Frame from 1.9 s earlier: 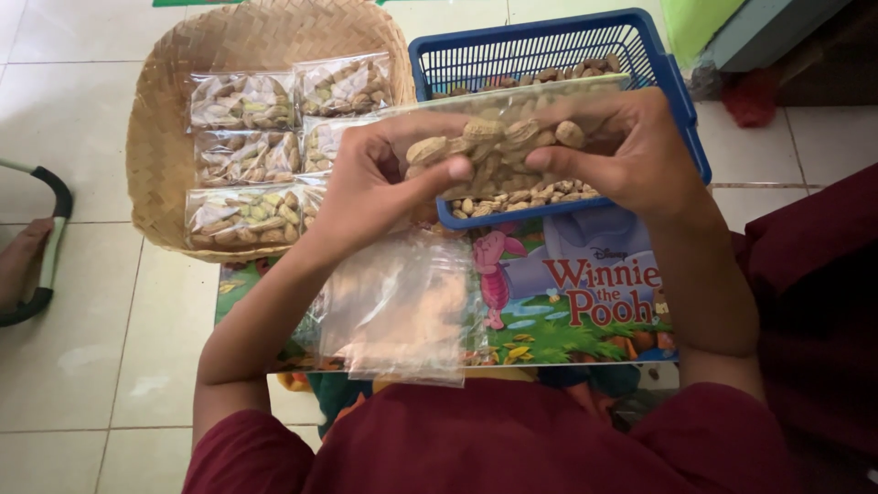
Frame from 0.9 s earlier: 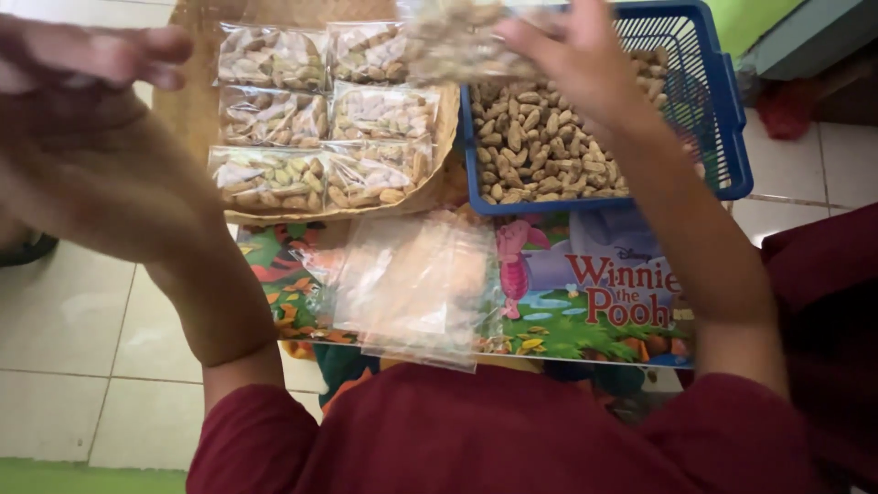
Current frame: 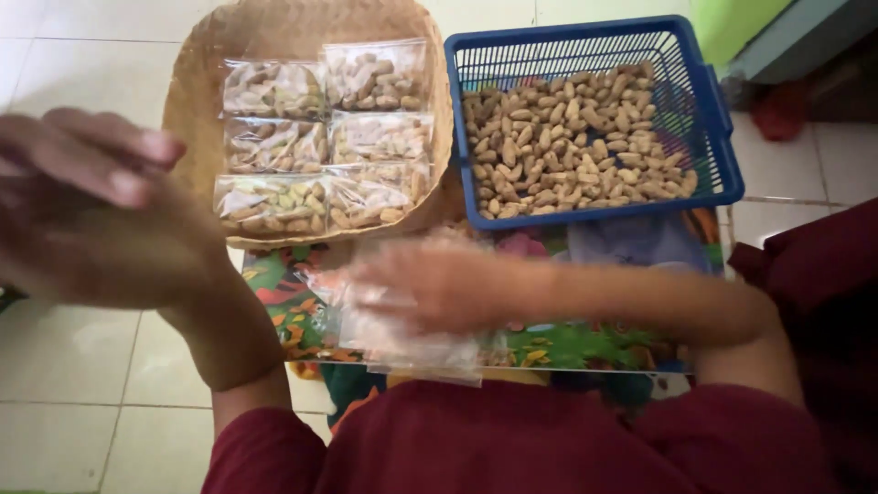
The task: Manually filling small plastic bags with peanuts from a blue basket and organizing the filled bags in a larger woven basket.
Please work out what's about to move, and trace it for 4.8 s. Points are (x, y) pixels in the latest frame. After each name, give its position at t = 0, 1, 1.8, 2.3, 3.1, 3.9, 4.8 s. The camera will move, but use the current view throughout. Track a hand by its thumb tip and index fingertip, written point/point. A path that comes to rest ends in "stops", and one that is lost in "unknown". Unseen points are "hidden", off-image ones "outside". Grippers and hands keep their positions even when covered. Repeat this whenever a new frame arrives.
single clear plastic bag: hidden (444, 290) (582, 110) (539, 161) (433, 221) (624, 108) (553, 172)
left hand: outside (406, 302)/(412, 266) (414, 296)/(413, 270) (455, 292)/(416, 230) (422, 272)/(399, 240) (349, 305)/(352, 289) (412, 317)/(426, 276)
right hand: (393, 331)/(353, 300) (510, 303)/(497, 283) (645, 150)/(650, 143) (611, 182)/(609, 181) (535, 271)/(540, 202) (667, 139)/(673, 130) (645, 180)/(664, 175)

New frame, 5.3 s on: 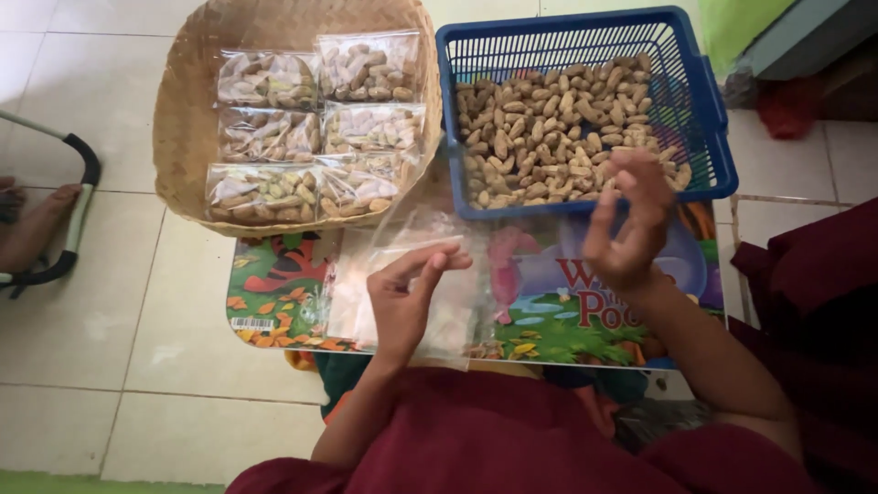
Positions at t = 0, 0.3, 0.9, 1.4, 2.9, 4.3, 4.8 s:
single clear plastic bag: (446, 240) (446, 277) (509, 307) (534, 285) (536, 265) (541, 264) (543, 262)
left hand: (449, 255)/(460, 249) (473, 287)/(454, 275) (470, 303)/(497, 286) (504, 335)/(553, 236) (525, 314)/(540, 223) (519, 320)/(547, 224) (519, 322)/(547, 225)
right hand: (606, 185)/(616, 172) (550, 259)/(547, 254) (503, 297)/(500, 295) (512, 347)/(520, 325) (560, 149)/(532, 139) (598, 216)/(561, 212) (612, 96)/(610, 80)

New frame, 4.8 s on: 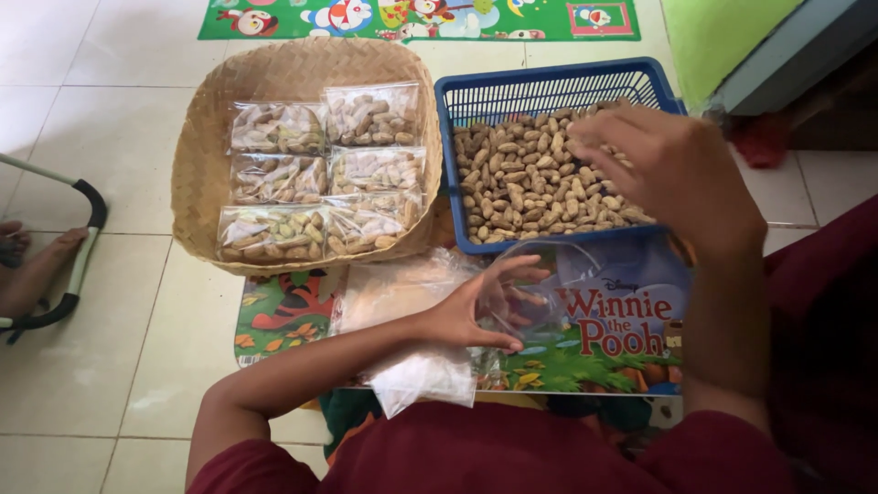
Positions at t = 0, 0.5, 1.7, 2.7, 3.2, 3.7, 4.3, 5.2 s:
right hand: (585, 142)/(583, 128) (576, 176)/(578, 153) (555, 188)/(554, 179) (506, 220)/(539, 197) (522, 207)/(509, 185) (563, 180)/(539, 148) (563, 206)/(542, 167) (544, 192)/(531, 179)

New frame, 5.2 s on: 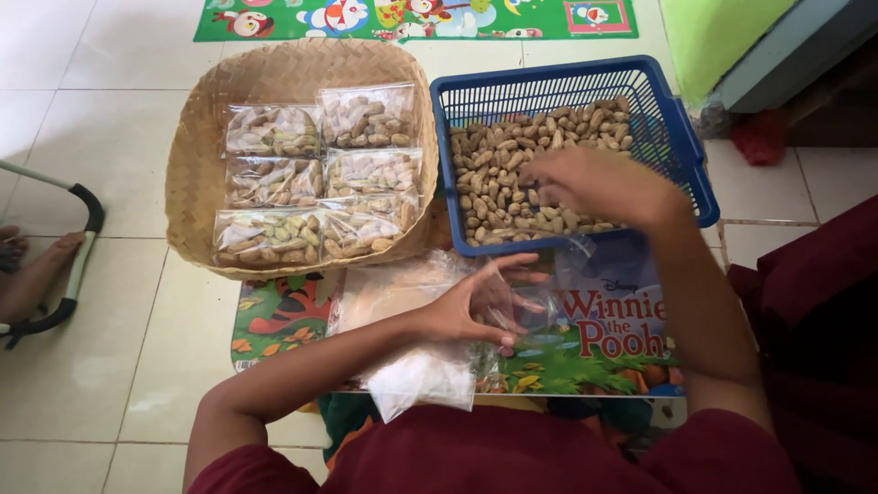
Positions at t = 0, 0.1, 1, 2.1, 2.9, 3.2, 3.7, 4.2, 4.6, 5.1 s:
right hand: (542, 193)/(529, 180) (551, 184)/(535, 162) (572, 201)/(562, 188) (560, 158)/(562, 156) (541, 195)/(530, 161) (549, 220)/(558, 178) (562, 210)/(547, 203) (543, 193)/(521, 170) (535, 199)/(512, 196) (522, 225)/(515, 168)

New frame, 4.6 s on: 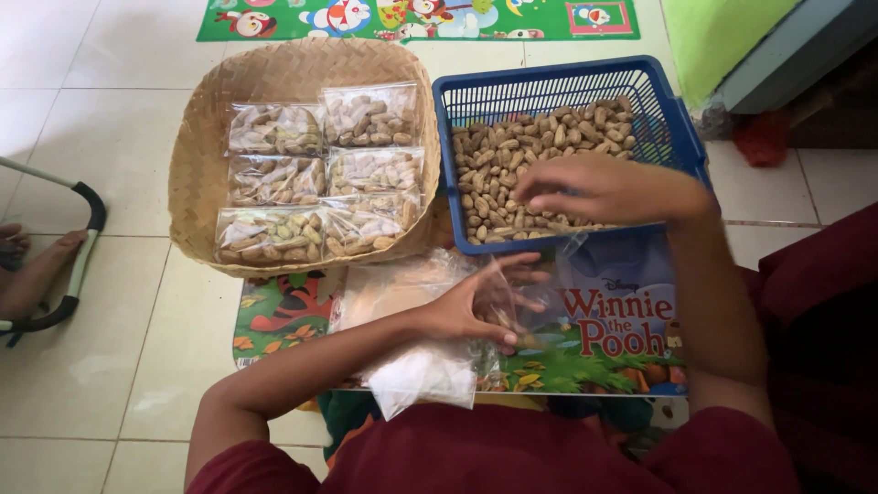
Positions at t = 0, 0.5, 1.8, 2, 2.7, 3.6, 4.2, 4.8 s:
right hand: (538, 199)/(514, 197) (525, 226)/(517, 169) (535, 212)/(528, 197) (564, 191)/(590, 183) (563, 211)/(570, 201) (557, 195)/(551, 163) (570, 209)/(564, 192) (545, 178)/(542, 161)

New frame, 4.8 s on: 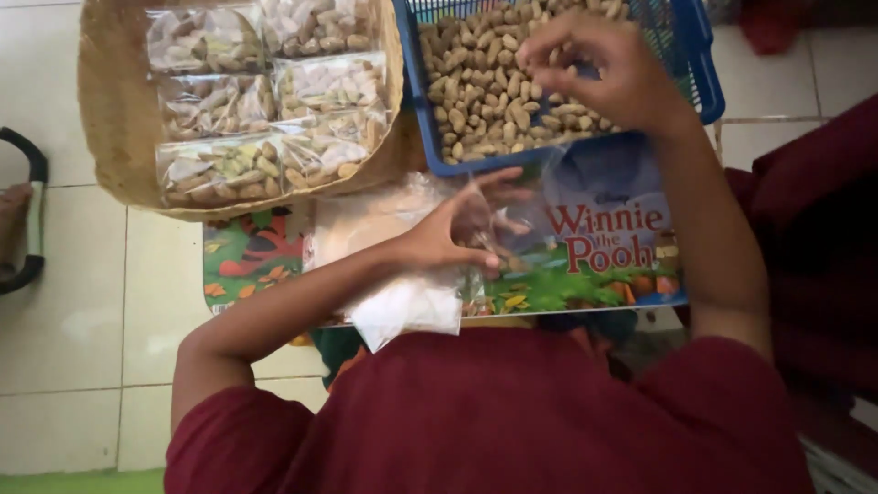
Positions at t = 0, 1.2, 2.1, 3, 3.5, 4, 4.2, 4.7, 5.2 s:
single clear plastic bag: (505, 213) (453, 187) (466, 173) (462, 128) (488, 34) (525, 7) (528, 8) (517, 29) (517, 44)
left hand: (496, 268)/(521, 173) (427, 250)/(471, 130) (442, 231)/(476, 123) (441, 183)/(439, 65) (472, 113)/outside (469, 73)/(484, 31) (468, 78)/(481, 40) (486, 99)/outside (505, 94)/(504, 40)
right hand: (535, 80)/(530, 58) (525, 357)/(490, 343) (513, 378)/(494, 373) outside (552, 53)/(554, 18) (556, 64)/(558, 22) (560, 62)/(561, 26) (528, 66)/(538, 7) (549, 43)/(547, 12)

